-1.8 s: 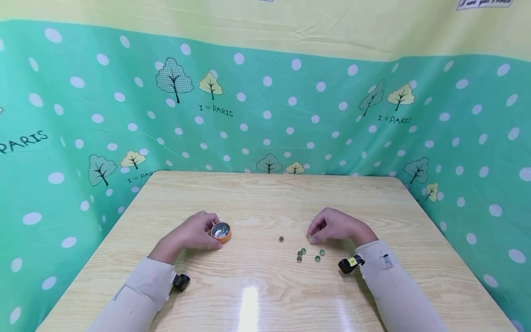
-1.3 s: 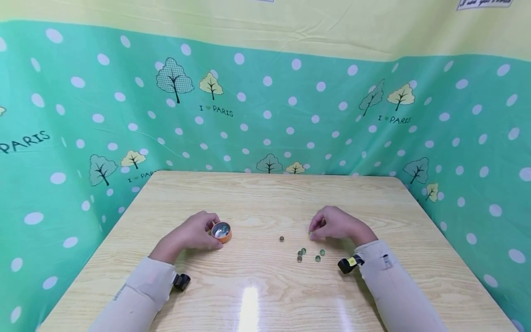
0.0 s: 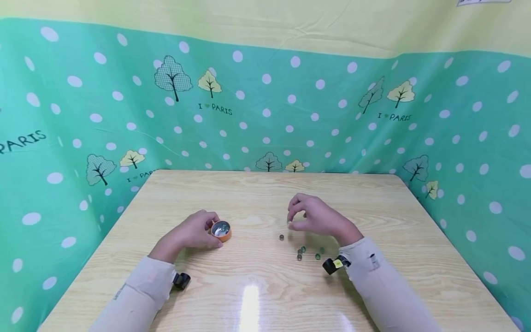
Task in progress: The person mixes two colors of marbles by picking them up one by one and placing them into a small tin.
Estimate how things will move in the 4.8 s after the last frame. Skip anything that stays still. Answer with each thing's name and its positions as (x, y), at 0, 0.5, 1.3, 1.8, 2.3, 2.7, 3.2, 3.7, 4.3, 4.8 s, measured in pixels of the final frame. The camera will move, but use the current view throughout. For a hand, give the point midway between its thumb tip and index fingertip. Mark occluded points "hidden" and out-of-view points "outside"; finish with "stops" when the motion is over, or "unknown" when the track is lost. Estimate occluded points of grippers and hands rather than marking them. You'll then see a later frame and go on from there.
pale green glass marble: (290, 223) (277, 213) (261, 211) (252, 214) (245, 217) (236, 222) (227, 224) (224, 226) stops
right hand: (286, 227) (274, 217) (257, 215) (248, 218) (240, 220) (231, 225) (222, 226) (219, 230) (218, 235) (217, 234)

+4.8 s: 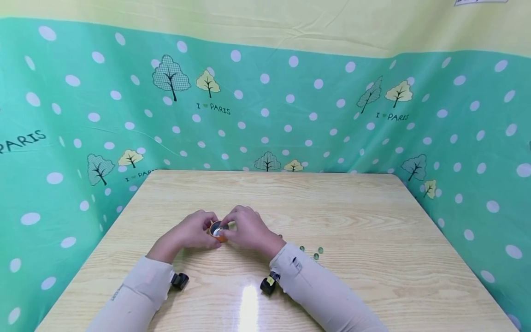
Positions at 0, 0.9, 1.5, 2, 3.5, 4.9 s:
right hand: (215, 234) (221, 234) (230, 238) (239, 238) (271, 230) (276, 241)

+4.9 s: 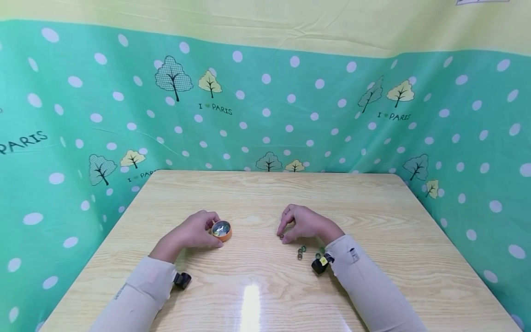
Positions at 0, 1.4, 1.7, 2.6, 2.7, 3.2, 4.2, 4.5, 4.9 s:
dark brown glass marble: (281, 236) (279, 234) (279, 233) (277, 229) (276, 229) (273, 226) (255, 225) (246, 225) (240, 225)
right hand: (278, 240) (275, 236) (275, 235) (275, 230) (274, 230) (271, 229) (252, 227) (243, 227) (235, 227)

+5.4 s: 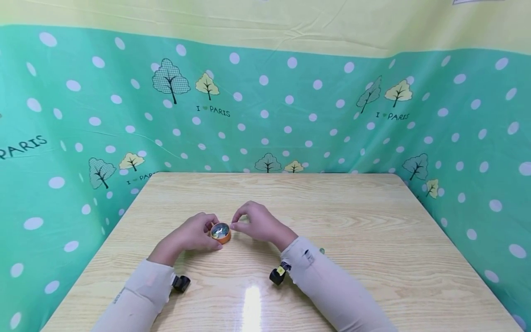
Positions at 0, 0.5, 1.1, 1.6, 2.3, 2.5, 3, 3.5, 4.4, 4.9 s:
dark brown glass marble: (231, 225) (224, 227) (220, 227) (219, 228) hidden hidden hidden hidden hidden hidden
right hand: (227, 228) (220, 229) (216, 229) (216, 230) (228, 229) (238, 230) (266, 230) (282, 230) (299, 249) (299, 252)

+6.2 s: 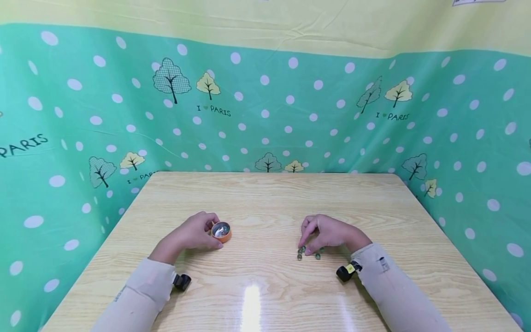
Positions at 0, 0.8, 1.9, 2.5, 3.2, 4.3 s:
green glass marble: (303, 248) (302, 247) (296, 239) (288, 228) (275, 223) (255, 221)
right hand: (300, 251) (300, 250) (294, 238) (284, 231) (272, 226) (252, 225)

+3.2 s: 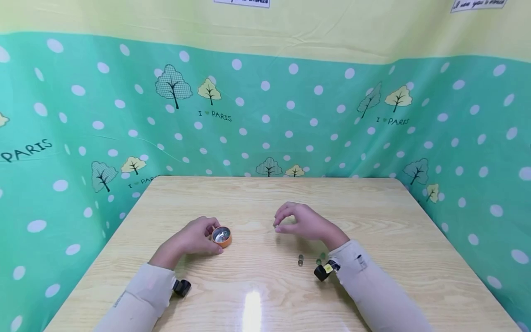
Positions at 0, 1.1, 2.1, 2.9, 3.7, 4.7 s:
small round orange tin: (222, 237) (221, 237) (222, 237) (229, 243) stops
green glass marble: (275, 227) (256, 225) (238, 227) (234, 234) (233, 239) (234, 239)
left hand: (217, 246) (217, 246) (217, 246) (225, 251) stops
right hand: (272, 230) (253, 230) (233, 231) (229, 238) (229, 242) (229, 243)

